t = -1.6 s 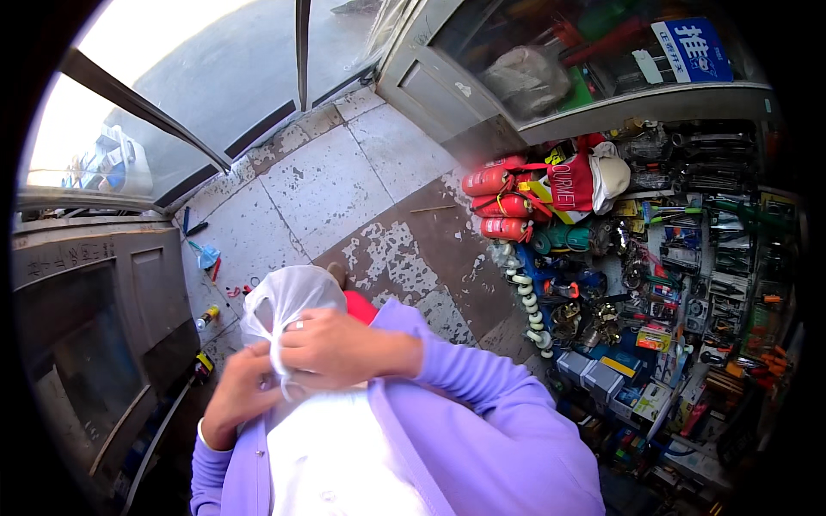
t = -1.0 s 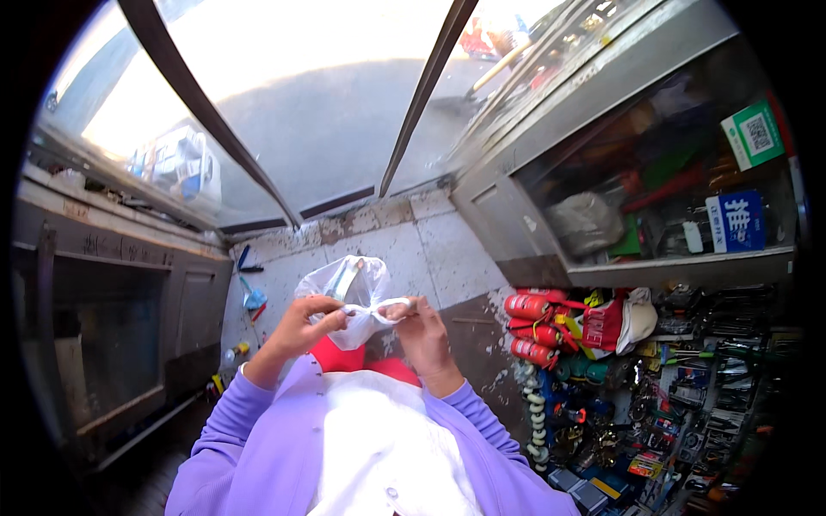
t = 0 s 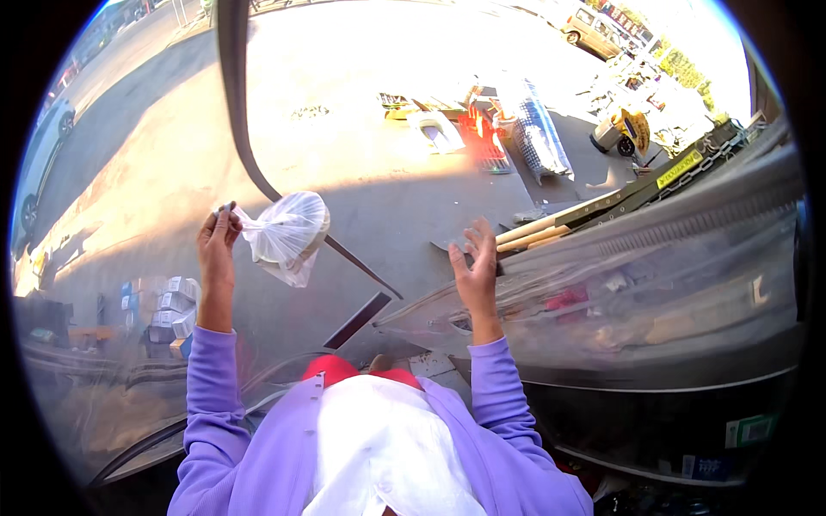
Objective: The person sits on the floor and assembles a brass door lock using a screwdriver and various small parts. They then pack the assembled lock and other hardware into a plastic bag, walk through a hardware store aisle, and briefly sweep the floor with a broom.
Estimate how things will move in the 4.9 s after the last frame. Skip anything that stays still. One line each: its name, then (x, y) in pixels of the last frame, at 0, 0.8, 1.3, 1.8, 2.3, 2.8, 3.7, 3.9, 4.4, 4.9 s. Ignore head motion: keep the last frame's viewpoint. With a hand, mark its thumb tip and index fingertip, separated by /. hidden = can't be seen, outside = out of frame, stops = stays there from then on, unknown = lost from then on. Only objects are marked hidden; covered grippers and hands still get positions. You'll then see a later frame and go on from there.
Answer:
white plastic bag of hardware: (287, 235) (331, 138) (482, 108) (540, 115) (578, 138) (576, 130) (531, 132) (518, 131) (499, 134) (507, 143)
orange and white sack: hidden (500, 124) (500, 124) (500, 124) (500, 124) (500, 124) (500, 124) (500, 124) (497, 134) (501, 142)
left hand: (216, 213)/(228, 207) (314, 130)/(316, 135) (486, 85)/(488, 89) (558, 111)/(562, 115) (571, 127)/(568, 131) (570, 128)/(567, 129) (504, 131)/(498, 136) (493, 133)/(485, 134) (489, 140)/(487, 143) (495, 141)/(494, 146)
right hand: (453, 247)/(480, 220) (473, 225)/(488, 227) (492, 131)/(475, 133) (539, 144)/(534, 150) (576, 153)/(577, 152) (585, 136)/(581, 136) (539, 129)/(535, 133) (526, 128)/(522, 133) (507, 133)/(506, 138) (519, 138)/(528, 141)

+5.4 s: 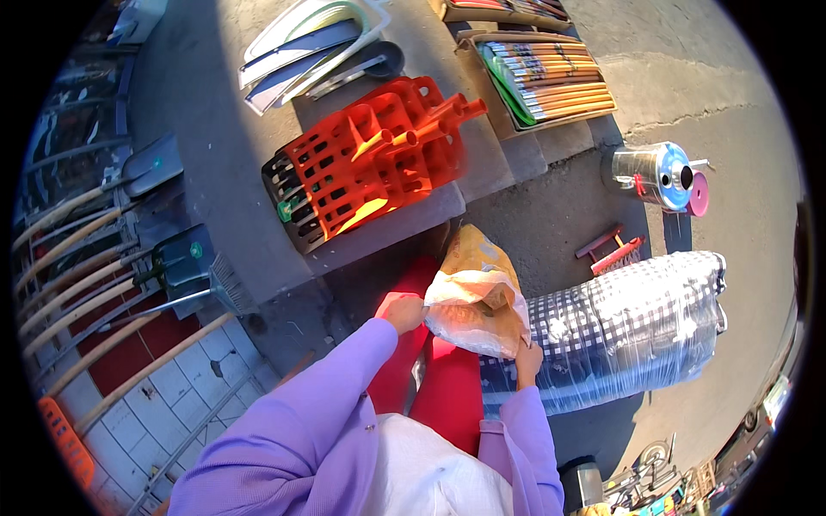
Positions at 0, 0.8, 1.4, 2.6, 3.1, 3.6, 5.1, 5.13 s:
orange and white sack: (476, 297) (299, 340) (223, 352) (223, 352) hidden hidden hidden hidden
green broom with metal handle: (222, 289) (222, 289) (222, 289) (143, 168) (145, 57) (172, 21) (95, 144) (94, 143)
left hand: (426, 308)/(417, 313) (268, 370)/(277, 370) (197, 306)/(200, 303) (109, 208)/(108, 204) (99, 100)/(100, 92) (88, 154)/(89, 158) unknown
right hand: (521, 335)/(522, 345) (285, 349)/(296, 344) (184, 334)/(189, 331) (58, 206)/(63, 223) (89, 68)/(86, 73) (131, 30)/(130, 28) (73, 127)/(72, 127) (72, 127)/(72, 128)

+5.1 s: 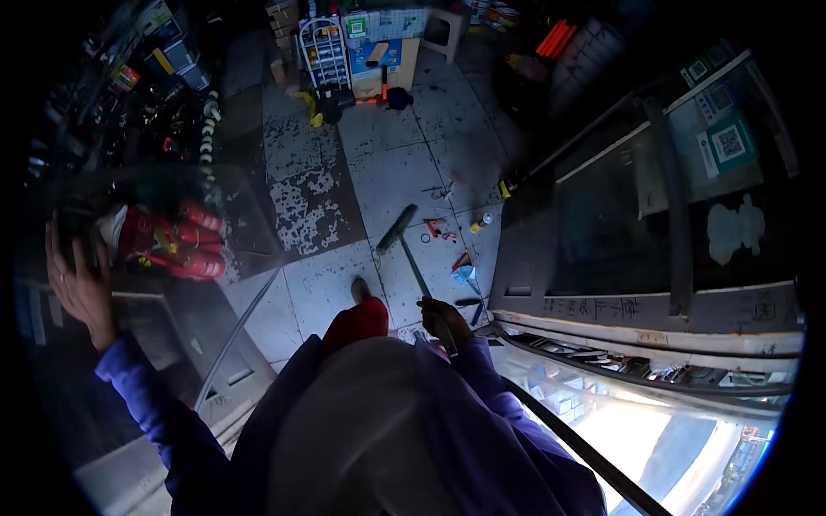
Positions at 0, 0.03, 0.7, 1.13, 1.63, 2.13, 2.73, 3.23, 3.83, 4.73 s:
green broom with metal handle: (399, 231) (404, 223) (464, 164) (464, 184) (449, 239) (484, 191) (446, 229) (478, 247) (453, 311) (441, 237)
yellow spray can with white cap: (480, 223) (480, 223) (480, 223) (480, 223) (480, 223) (480, 223) (480, 223) (480, 223) (482, 223) (465, 235)
clear door curtain panel with dark edges: (161, 316) (159, 308) hidden hidden (315, 469) stops
light blue plastic wrapper: (465, 273) (465, 273) (465, 273) (465, 273) (465, 273) (465, 273) (465, 273) (465, 273) (445, 315) (416, 337)
long red packaging scrap: (460, 261) (460, 261) (460, 261) (460, 261) (460, 261) (460, 261) (460, 261) (460, 261) (435, 291) (427, 320)
left hand: (86, 228)/(78, 220) (89, 225)/(81, 217) (203, 266)/(193, 256) (279, 160)/(280, 152) (363, 124)/(364, 125) (360, 118)/(359, 121) (382, 140)/(381, 140) (452, 190)/(467, 187) (468, 220)/(484, 224) (448, 233)/(459, 247)
right hand: (425, 305)/(421, 313) (428, 298)/(424, 305) (450, 206)/(447, 217) (442, 246)/(440, 256) (382, 279)/(376, 293) (433, 214)/(427, 224) (369, 266)/(360, 278) (401, 311)/(394, 323) (331, 332)/(320, 340) (331, 258)/(325, 268)

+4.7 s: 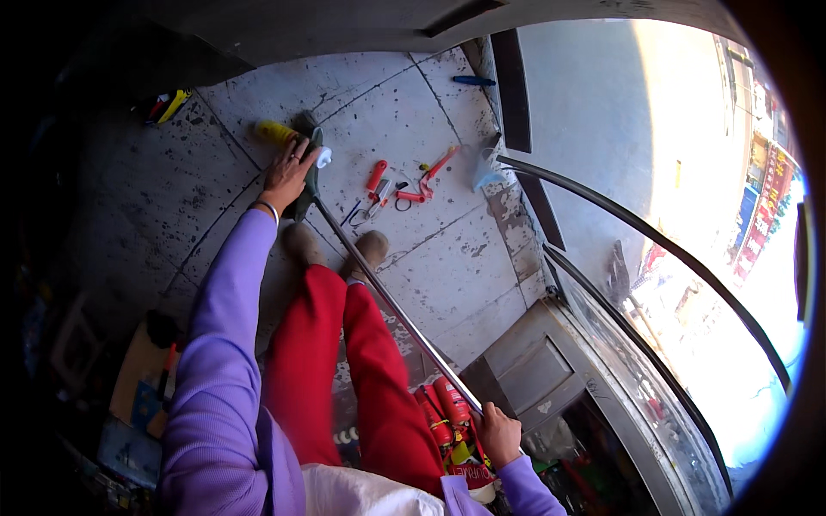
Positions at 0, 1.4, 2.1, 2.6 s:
green broom with metal handle: (306, 174) (408, 256) (539, 199) (615, 151)
yellow spray can with white cap: (289, 141) (414, 447) hidden hidden
light blue plastic wrapper: (487, 172) (487, 172) (493, 162) (567, 134)
long red packaging scrap: (440, 163) (440, 163) (455, 106) (539, 113)
left hand: (298, 170)/(316, 142) (421, 394)/(377, 371) unknown
right hand: (473, 414)/(488, 417) (519, 391)/(519, 385) (583, 297)/(585, 291) (623, 273)/(617, 263)

